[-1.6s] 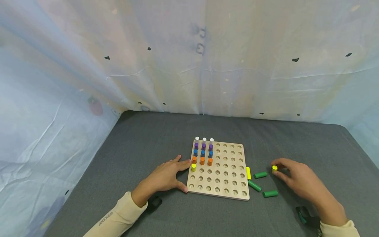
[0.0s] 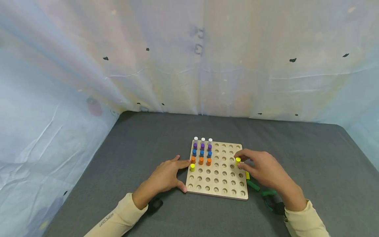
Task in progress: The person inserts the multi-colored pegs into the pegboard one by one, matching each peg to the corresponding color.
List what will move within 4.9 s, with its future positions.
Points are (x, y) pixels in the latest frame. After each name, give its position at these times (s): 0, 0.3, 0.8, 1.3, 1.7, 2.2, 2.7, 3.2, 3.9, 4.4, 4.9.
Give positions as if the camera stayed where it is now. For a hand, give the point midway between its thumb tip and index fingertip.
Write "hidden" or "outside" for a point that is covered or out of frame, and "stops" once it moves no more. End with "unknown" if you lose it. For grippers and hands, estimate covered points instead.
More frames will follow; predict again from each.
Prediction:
yellow peg: (238, 161) (221, 162) (202, 167) stops
right hand: (235, 164) (218, 165) (198, 169) (196, 170) (206, 170) (237, 171) (243, 173) (246, 173) stops

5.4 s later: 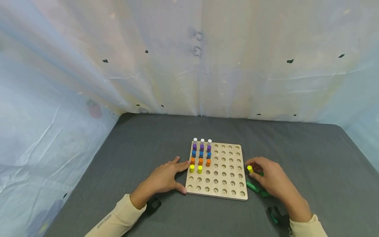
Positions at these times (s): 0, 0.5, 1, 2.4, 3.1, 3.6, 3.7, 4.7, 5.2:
yellow peg: (250, 170) (249, 169) (243, 166) (211, 168) (208, 169) stops
right hand: (246, 172) (245, 172) (240, 168) (208, 169) (205, 170) (206, 172) (206, 172) (254, 187) (260, 193)

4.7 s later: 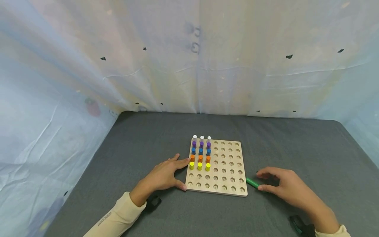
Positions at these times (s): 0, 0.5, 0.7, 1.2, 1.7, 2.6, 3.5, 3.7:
green peg: (269, 189) (269, 189) (269, 187) (268, 184) (262, 175) (254, 168) (215, 166) (207, 168)
right hand: (254, 183) (260, 189) (260, 190) (260, 185) (258, 176) (249, 171) (209, 169) (202, 171)

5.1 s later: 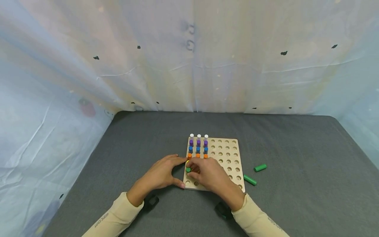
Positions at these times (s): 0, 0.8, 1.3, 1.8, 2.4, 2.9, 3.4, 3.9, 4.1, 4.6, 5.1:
green peg: (261, 168) (261, 168) (261, 168) (261, 168) (261, 168) (260, 169) (258, 164) (257, 161) (258, 162) (250, 160) (236, 162)
right hand: (185, 173) (204, 173) (232, 170) (252, 164) (254, 171) (253, 173) (254, 166) (253, 164) (253, 165) (247, 163) (233, 164)

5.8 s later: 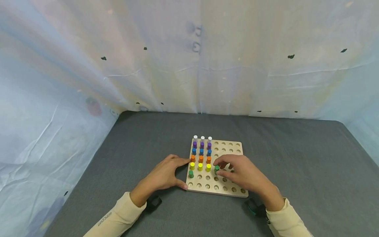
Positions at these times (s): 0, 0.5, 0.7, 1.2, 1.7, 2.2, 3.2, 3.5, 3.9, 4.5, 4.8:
green peg: (217, 169) (202, 172) (200, 173) stops
right hand: (213, 171) (199, 175) (197, 176) (196, 176) (197, 177) (203, 177) (246, 178) (247, 183) stops

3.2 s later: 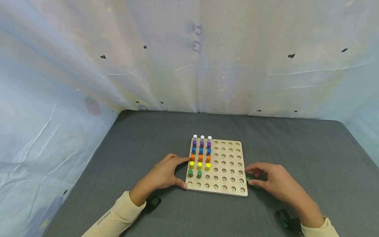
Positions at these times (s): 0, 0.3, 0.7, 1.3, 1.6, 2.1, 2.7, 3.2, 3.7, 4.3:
green peg: (252, 182) (252, 181) (252, 180) (252, 179) (251, 179) (251, 176) (246, 166) (228, 163) (212, 172) (208, 174)
right hand: (245, 178) (246, 182) (247, 181) (246, 181) (245, 181) (246, 178) (243, 168) (224, 166) (209, 174) (205, 176)

